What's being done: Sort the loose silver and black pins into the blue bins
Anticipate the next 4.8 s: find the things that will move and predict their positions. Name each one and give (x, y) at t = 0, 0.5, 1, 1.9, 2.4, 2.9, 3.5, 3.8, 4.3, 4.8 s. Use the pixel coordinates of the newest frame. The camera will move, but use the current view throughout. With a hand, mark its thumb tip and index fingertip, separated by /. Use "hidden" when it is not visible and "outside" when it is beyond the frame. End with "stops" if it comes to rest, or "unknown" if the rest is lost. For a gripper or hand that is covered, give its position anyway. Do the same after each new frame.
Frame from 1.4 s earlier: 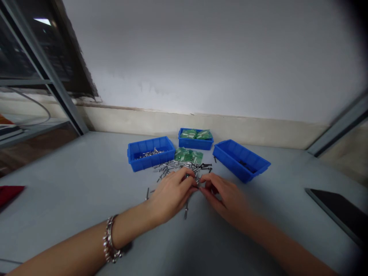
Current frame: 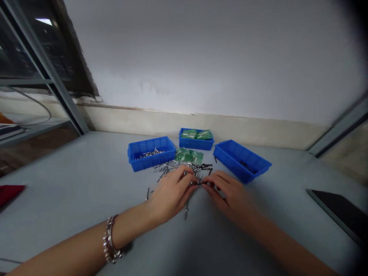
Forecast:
black pin: (200, 183) (200, 182) (201, 182) (200, 184) (200, 184) (200, 184) (199, 184) (218, 165) hidden hidden
left hand: (194, 185)/(197, 183) (194, 185)/(195, 186) (194, 185)/(195, 185) (192, 183)/(196, 184) (194, 187)/(196, 183) (193, 184)/(195, 186) (195, 186)/(197, 179) (195, 184)/(196, 175) (194, 186)/(198, 178) (194, 186)/(198, 179)
right hand: (206, 185)/(202, 185) (204, 185)/(200, 179) (206, 184)/(201, 183) (204, 187)/(200, 182) (206, 186)/(201, 186) (204, 185)/(201, 181) (206, 186)/(202, 187) (221, 169)/(220, 168) (248, 161)/(249, 164) (232, 166)/(231, 162)

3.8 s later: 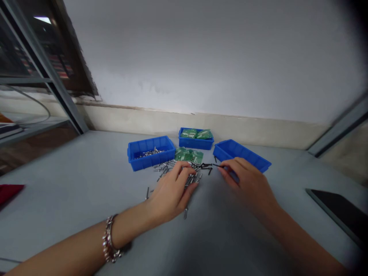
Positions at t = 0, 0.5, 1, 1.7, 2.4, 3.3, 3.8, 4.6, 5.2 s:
left hand: (195, 183)/(196, 175) (194, 186)/(197, 178) (194, 185)/(198, 179) (191, 183)/(196, 178) (187, 177)/(192, 173) (188, 184)/(190, 180) (188, 184)/(190, 186) (187, 185)/(190, 188) (191, 186)/(191, 185)
right hand: (221, 168)/(220, 168) (248, 161)/(249, 164) (232, 166)/(230, 162) unknown

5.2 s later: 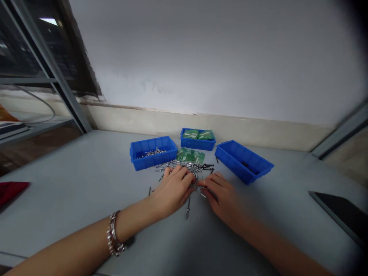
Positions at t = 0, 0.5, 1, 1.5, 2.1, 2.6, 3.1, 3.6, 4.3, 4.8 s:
silver pin: (195, 183) (198, 184) (201, 181) (200, 181) (201, 180) (200, 180) (200, 181) (200, 181) (198, 175) (178, 153)
left hand: (193, 187)/(193, 185) (194, 184)/(194, 186) (194, 180)/(194, 182) (193, 179)/(195, 180) (192, 178)/(194, 180) (192, 177)/(195, 178) (192, 178)/(194, 181) (193, 179)/(193, 183) (191, 174)/(192, 180) (176, 154)/(178, 153)
right hand: (203, 187)/(196, 188) (204, 187)/(196, 187) (206, 182)/(202, 182) (206, 182)/(203, 185) (207, 182)/(204, 184) (208, 181)/(205, 187) (209, 181)/(206, 190) (207, 183)/(204, 188) (206, 184)/(202, 177) (203, 198)/(194, 191)

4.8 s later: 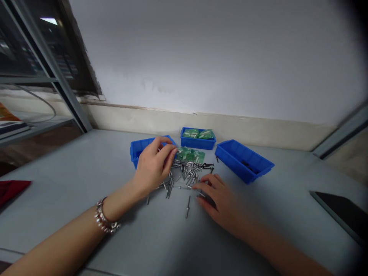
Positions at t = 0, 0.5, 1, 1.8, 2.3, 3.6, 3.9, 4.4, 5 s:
silver pin: (176, 150) (162, 146) hidden hidden hidden hidden hidden hidden hidden
silver pin: (201, 193) (201, 193) (201, 193) (201, 193) (196, 190) (197, 184) (199, 180) (198, 176) (198, 176)
left hand: (174, 151)/(176, 150) (160, 145)/(158, 147) (162, 149)/(159, 153) (186, 186)/(184, 183) (182, 194)/(183, 197) (193, 188)/(190, 188) (190, 178)/(189, 180) (188, 172)/(188, 174) (187, 172)/(187, 174)
right hand: (201, 196)/(192, 189) (202, 198)/(193, 195) (202, 198)/(194, 196) (201, 195)/(193, 189) (199, 193)/(194, 190) (201, 184)/(200, 190) (202, 180)/(200, 182) (207, 178)/(201, 178) (205, 179)/(201, 178)

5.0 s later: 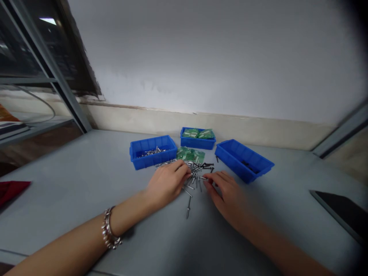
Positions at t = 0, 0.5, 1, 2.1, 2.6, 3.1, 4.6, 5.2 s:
silver pin: (200, 177) (200, 179) (197, 184) (197, 184) (197, 185) (196, 185) (197, 183) (200, 180)
left hand: (189, 173)/(189, 175) (192, 179)/(192, 176) (197, 187)/(196, 183) (195, 186)/(198, 183) (195, 185)/(196, 183) (197, 187)/(197, 183) (196, 187)/(197, 181) (193, 179)/(192, 175)
right hand: (207, 180)/(202, 179) (207, 179)/(204, 182) (204, 183)/(200, 187) (202, 186)/(199, 185) (202, 187)/(198, 186) (202, 185)/(200, 188) (205, 184)/(201, 188) (211, 179)/(210, 189)

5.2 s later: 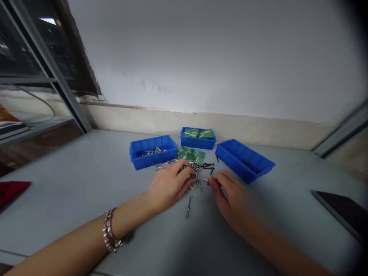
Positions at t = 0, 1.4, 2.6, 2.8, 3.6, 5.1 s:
silver pin: (201, 180) (164, 147) hidden hidden hidden hidden
silver pin: hidden (188, 193) (189, 191) (190, 192) (197, 185) (198, 182)
left hand: (194, 179)/(193, 175) (158, 149)/(155, 152) (183, 192)/(185, 194) (183, 190)/(186, 193) (194, 185)/(197, 184) (192, 182)/(195, 180)
right hand: (212, 179)/(211, 189) (210, 187)/(205, 188) (206, 187)/(201, 189) (205, 188)/(200, 190) (203, 188)/(198, 190) (208, 183)/(202, 185)

